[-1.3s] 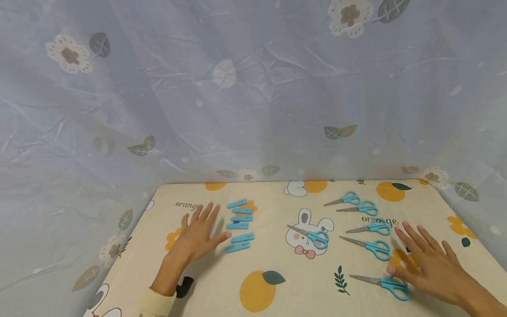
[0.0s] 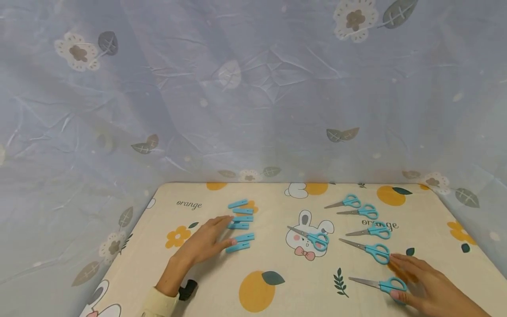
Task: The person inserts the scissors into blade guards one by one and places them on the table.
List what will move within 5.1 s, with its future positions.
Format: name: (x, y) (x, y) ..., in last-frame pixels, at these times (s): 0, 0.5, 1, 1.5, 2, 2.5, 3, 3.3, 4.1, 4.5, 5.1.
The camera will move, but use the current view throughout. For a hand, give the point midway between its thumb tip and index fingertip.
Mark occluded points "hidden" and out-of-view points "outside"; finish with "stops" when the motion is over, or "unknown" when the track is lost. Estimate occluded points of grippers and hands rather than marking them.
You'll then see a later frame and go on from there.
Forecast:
blue-handled scissors: (383, 285) (383, 285) (383, 286) (383, 286) (383, 286) (384, 287) (384, 287) (384, 288) (383, 285) (381, 282) (373, 277)
left hand: (235, 228) (236, 233) (239, 237) (238, 243) stops
right hand: (386, 272) (384, 284) (386, 285) (386, 287) (385, 289) (382, 290) (384, 290) (384, 288) (383, 283) (383, 280) (376, 272)

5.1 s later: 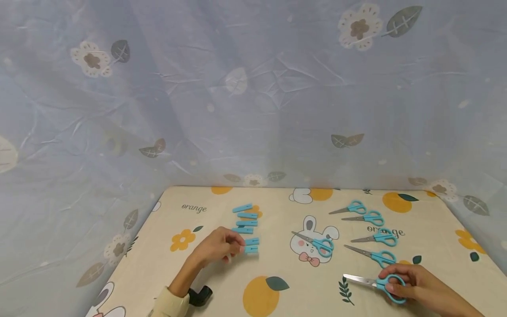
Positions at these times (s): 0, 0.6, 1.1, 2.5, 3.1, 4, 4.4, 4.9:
blue-handled scissors: (379, 284) (372, 276) (365, 272) (351, 264) (345, 259) (335, 251) (333, 251) (330, 250)
blue blade guard: (250, 249) (255, 244) (260, 244) (271, 246) (276, 247) (281, 244) (283, 245) (287, 245)
left hand: (243, 249) (250, 243) (255, 242) (265, 244) (269, 245) (274, 244) (276, 243) (280, 243)
right hand: (382, 279) (373, 271) (366, 266) (353, 258) (346, 254) (336, 246) (334, 246) (331, 246)

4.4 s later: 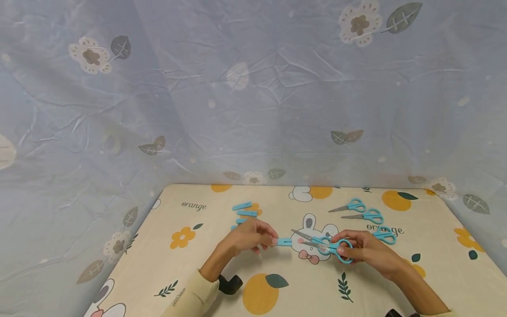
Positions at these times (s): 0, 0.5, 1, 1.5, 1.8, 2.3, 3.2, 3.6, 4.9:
blue-handled scissors: (332, 248) (329, 248) (328, 248) (327, 248) (326, 248) (324, 247) (321, 248) stops
blue blade guard: (283, 242) (287, 243) (289, 243) (290, 243) (291, 243) (293, 244) (297, 245) (298, 246) (302, 249)
left hand: (276, 241) (280, 241) (282, 241) (282, 241) (284, 242) (285, 242) (289, 243) (291, 244) (293, 247)
right hand: (333, 243) (331, 244) (329, 244) (328, 244) (327, 244) (325, 244) (322, 244) stops

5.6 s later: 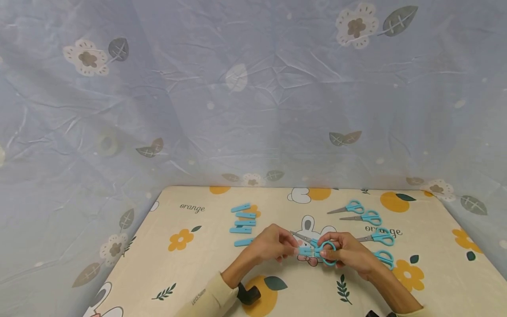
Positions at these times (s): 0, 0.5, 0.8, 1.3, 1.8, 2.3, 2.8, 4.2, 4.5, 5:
blue-handled scissors: (318, 253) (319, 253) (318, 253) (319, 253) (320, 254) (323, 258) (320, 265) (318, 270) stops
blue blade guard: (304, 251) (307, 251) (307, 252) (309, 252) (310, 253) (313, 258) (308, 263) (301, 267) stops
left hand: (296, 250) (298, 249) (298, 250) (299, 250) (303, 252) (304, 256) (301, 261) (295, 267) (292, 265) (287, 261)
right hand: (317, 248) (318, 248) (317, 248) (318, 248) (317, 249) (319, 254) (320, 258) (329, 265) (328, 260) (324, 247)

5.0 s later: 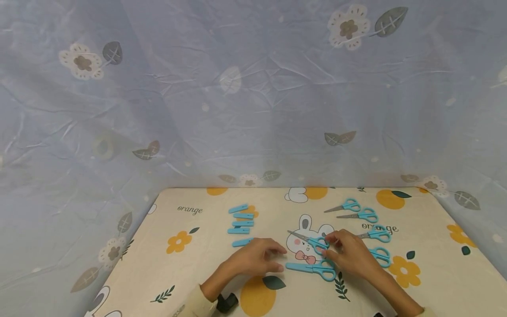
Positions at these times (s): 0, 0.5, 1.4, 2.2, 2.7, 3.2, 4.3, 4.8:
blue-handled scissors: (311, 241) (311, 241) (311, 241) (312, 241) (312, 240) (312, 240) (318, 237) (321, 237)
blue blade guard: (243, 242) (243, 242) (243, 242) (245, 242) (246, 243) (246, 243) (253, 241) (259, 239)
left hand: (284, 260) (271, 248) (243, 240) (244, 243) (245, 242) (244, 244) (251, 241) (256, 240)
right hand: (321, 245) (315, 238) (312, 239) (312, 243) (312, 245) (313, 242) (319, 232) (322, 231)

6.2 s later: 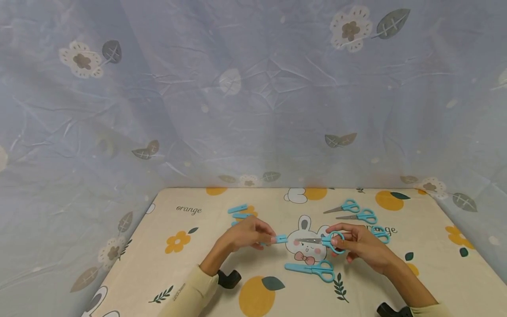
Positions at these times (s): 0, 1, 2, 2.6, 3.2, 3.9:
blue-handled scissors: (324, 241) (321, 242) (319, 244) (317, 244) (314, 243) (313, 244)
blue blade guard: (279, 239) (286, 241) (288, 242) stops
right hand: (327, 235) (325, 237) (321, 238) (320, 237) (317, 237) (316, 237)

